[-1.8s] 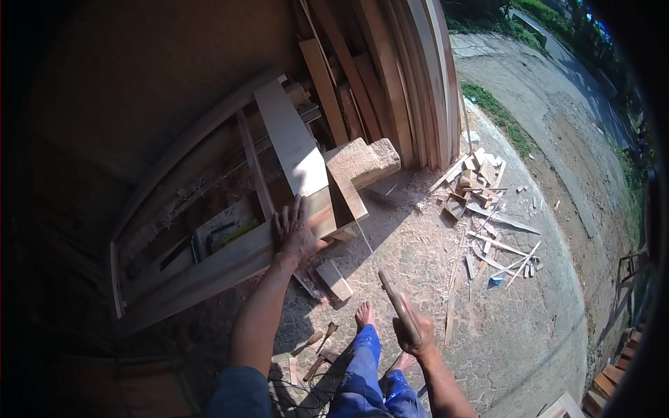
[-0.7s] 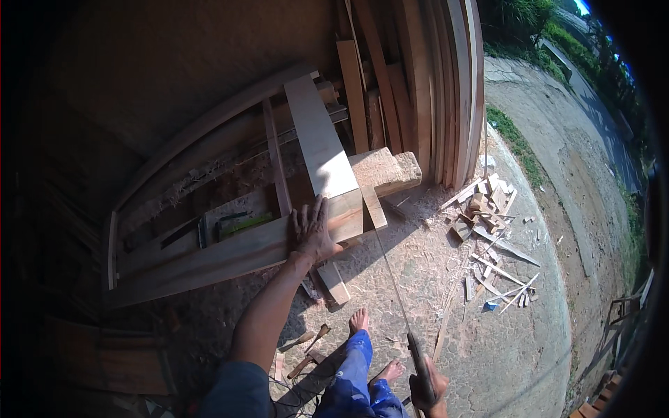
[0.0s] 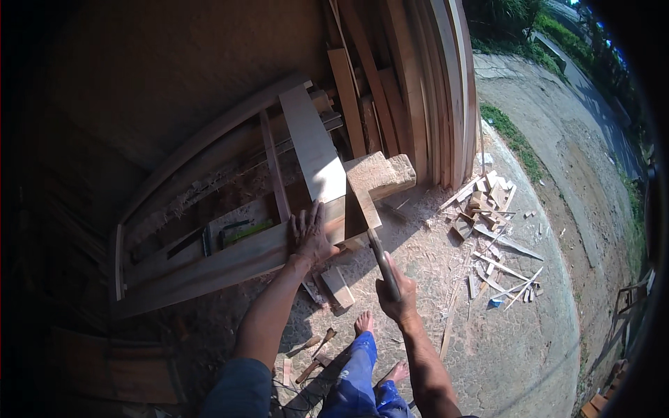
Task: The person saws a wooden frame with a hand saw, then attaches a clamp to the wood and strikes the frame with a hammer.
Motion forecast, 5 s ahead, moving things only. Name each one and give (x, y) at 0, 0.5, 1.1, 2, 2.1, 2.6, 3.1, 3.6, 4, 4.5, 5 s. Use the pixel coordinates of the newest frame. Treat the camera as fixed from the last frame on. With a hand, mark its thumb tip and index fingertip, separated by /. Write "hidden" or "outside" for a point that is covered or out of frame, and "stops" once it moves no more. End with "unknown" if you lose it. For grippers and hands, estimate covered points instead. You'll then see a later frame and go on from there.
hand saw: (371, 230) (378, 252) (417, 235) (260, 165) (264, 167) (263, 149) (263, 149) (270, 161) stops
wooden door frame: (223, 202) (221, 205) (217, 210) (199, 198) (199, 198) (197, 214) (188, 221) (205, 191) (210, 204) (212, 212) (212, 205)
narrow wooden strip: (275, 175) (275, 175) (275, 175) (275, 175) (275, 175) (275, 175) (275, 175) (275, 175) (275, 175) (275, 175) (287, 205)
left hand: (336, 250)/(319, 203) (336, 252)/(317, 205) (341, 255)/(322, 209) (299, 286)/(292, 281) (296, 284)/(293, 282) (279, 275)/(285, 279) (279, 276)/(286, 278) (257, 281)/(273, 279) (252, 289)/(269, 293) (258, 287)/(270, 293) (302, 225)/(292, 230)
right hand: (385, 287)/(390, 262) (392, 308)/(398, 285) (432, 313)/(447, 282) (283, 220)/(268, 208) (287, 219)/(272, 206) (277, 194)/(265, 183) (278, 199)/(262, 178) (352, 162)/(359, 160) (351, 178)/(358, 176) (355, 200)/(356, 189) (353, 212)/(352, 197)

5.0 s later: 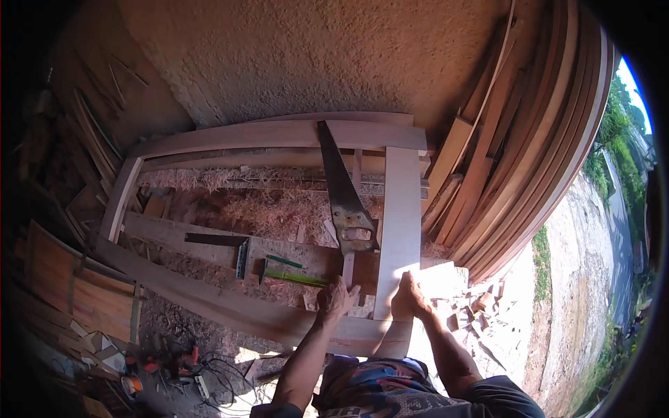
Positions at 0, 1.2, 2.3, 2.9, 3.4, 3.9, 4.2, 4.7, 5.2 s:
hand saw: (344, 196) (340, 214) (452, 237) (445, 233) (433, 221) stops
wooden door frame: (267, 217) (262, 236) (292, 230) (300, 218) (301, 216) (297, 216) (303, 212) (304, 209) (297, 215)
narrow wooden strip: (349, 261) (342, 284) (355, 257) stops
left hand: (354, 288)/(340, 285) (340, 324)/(328, 319) (394, 163)/(391, 157) (407, 153)/(397, 147) (420, 145)/(419, 139) (421, 147)/(418, 138) (421, 147)/(416, 143) (423, 146)/(418, 142) (415, 145)/(409, 143)
right hand: (400, 291)/(405, 274) (351, 284)/(342, 263) (453, 280)/(468, 264) (441, 276)/(455, 263) (429, 250)/(448, 238) (430, 246)/(441, 236) stops

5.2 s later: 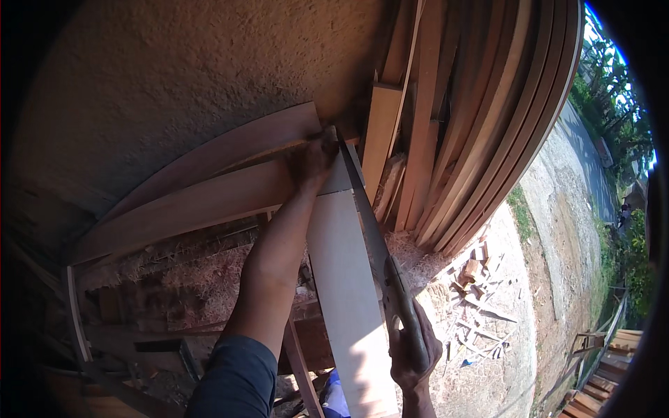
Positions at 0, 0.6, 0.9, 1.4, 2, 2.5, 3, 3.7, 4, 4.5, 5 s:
hand saw: (380, 251) (376, 197) (383, 250) (380, 257) (373, 185) (371, 171) (390, 259) (377, 222) (378, 184) (376, 174) (369, 157)
wooden door frame: (217, 298) (219, 306) (213, 310) (213, 309) (217, 305) (215, 304) (213, 310) stops
left hand: (335, 146)/(327, 143) (327, 237)/(314, 225) (323, 236)/(315, 229) (322, 238)/(318, 228) (331, 239)/(327, 230) (330, 234)/(326, 223) (328, 236)/(323, 224) (329, 249)/(324, 236) (337, 248)/(332, 236) (336, 248)/(332, 236) (336, 243)/(330, 235)
right hand: (391, 324)/(404, 298) (375, 235)/(387, 208) (393, 322)/(412, 293) (387, 316)/(402, 289) (382, 224)/(395, 198) (373, 206)/(386, 177) (404, 311)/(414, 281) (386, 262)/(401, 237) (394, 224)/(405, 201) (383, 205)/(392, 183) (381, 191)/(386, 171)

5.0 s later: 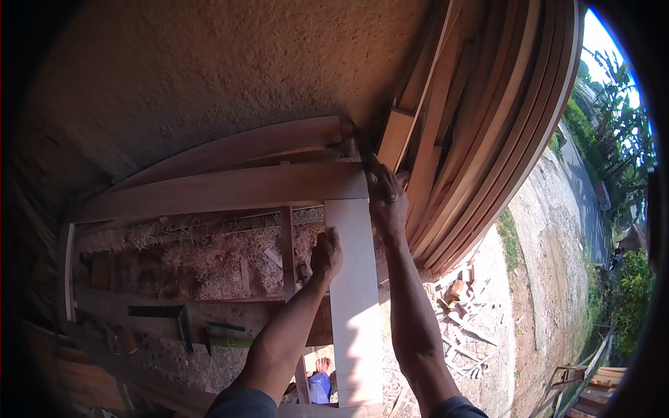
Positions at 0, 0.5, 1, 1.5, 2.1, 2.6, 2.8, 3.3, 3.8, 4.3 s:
hand saw: (370, 162) (372, 182) (369, 173) (361, 176) (376, 235) (384, 257) (374, 179) (367, 178) (367, 184) (366, 185)
left hand: (332, 237)/(328, 230) (330, 241)/(328, 231) (330, 243)/(325, 232) (326, 242)/(320, 235) (329, 244)/(324, 237) (331, 241)/(329, 230) (327, 238)/(325, 226) (331, 239)/(328, 229) (328, 237)/(324, 229) (327, 233)/(315, 224)
right hand: (377, 188)/(382, 174) (371, 195)/(380, 178) (366, 195)/(375, 178) (366, 199)/(372, 182) (389, 286)/(392, 262) (386, 289)/(397, 266) (371, 217)/(381, 194) (373, 219)/(382, 196) (370, 221)/(382, 196) (370, 211)/(383, 192)

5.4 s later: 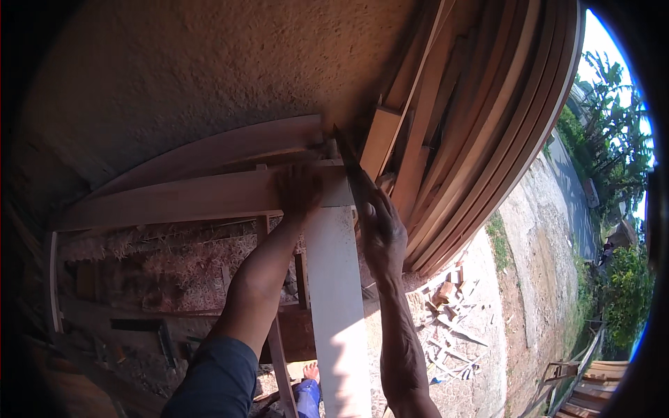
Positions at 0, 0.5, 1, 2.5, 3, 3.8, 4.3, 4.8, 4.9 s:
hand saw: (359, 183) (355, 196) (350, 202) (358, 235) (362, 256) (355, 191) (355, 186) (354, 198) (360, 239)
right hand: (363, 228)/(374, 208) (354, 238)/(366, 215) (354, 245)/(366, 219) (361, 285)/(371, 258) (363, 305)/(375, 279) (360, 253)/(370, 225) (357, 239)/(367, 213) (359, 240)/(368, 214) (366, 291)/(376, 263)

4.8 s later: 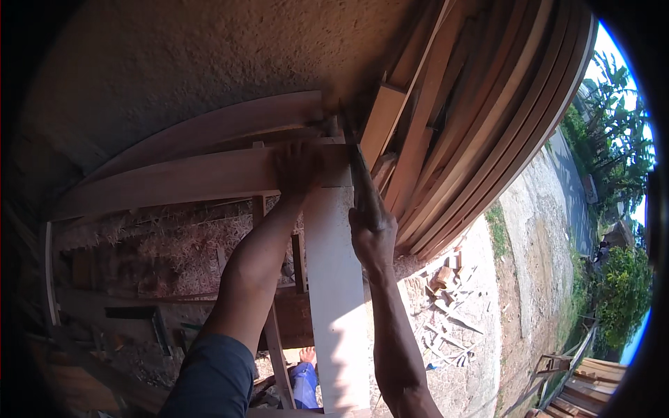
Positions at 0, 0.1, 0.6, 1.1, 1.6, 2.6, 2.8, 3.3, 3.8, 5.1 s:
hand saw: (361, 178) (365, 221) (366, 259) (357, 263) (369, 203) (370, 224) (360, 170) (362, 192) (361, 212) (361, 175)
left hand: (318, 162)/(310, 149) (314, 161)/(306, 148) (311, 157)/(304, 147) (303, 157)/(299, 147) (311, 158)/(304, 148) (316, 158)/(309, 146) (312, 158)/(306, 147) (313, 160)/(305, 148) (312, 162)/(305, 150) (318, 160)/(312, 148)
right hand: (364, 223)/(374, 195) (370, 277)/(382, 248) (363, 301)/(377, 275) (358, 313)/(375, 284) (358, 230)/(380, 201) (371, 281)/(393, 255) (363, 224)/(380, 198) (367, 242)/(384, 216) (370, 269)/(384, 243) (363, 244)/(378, 219)

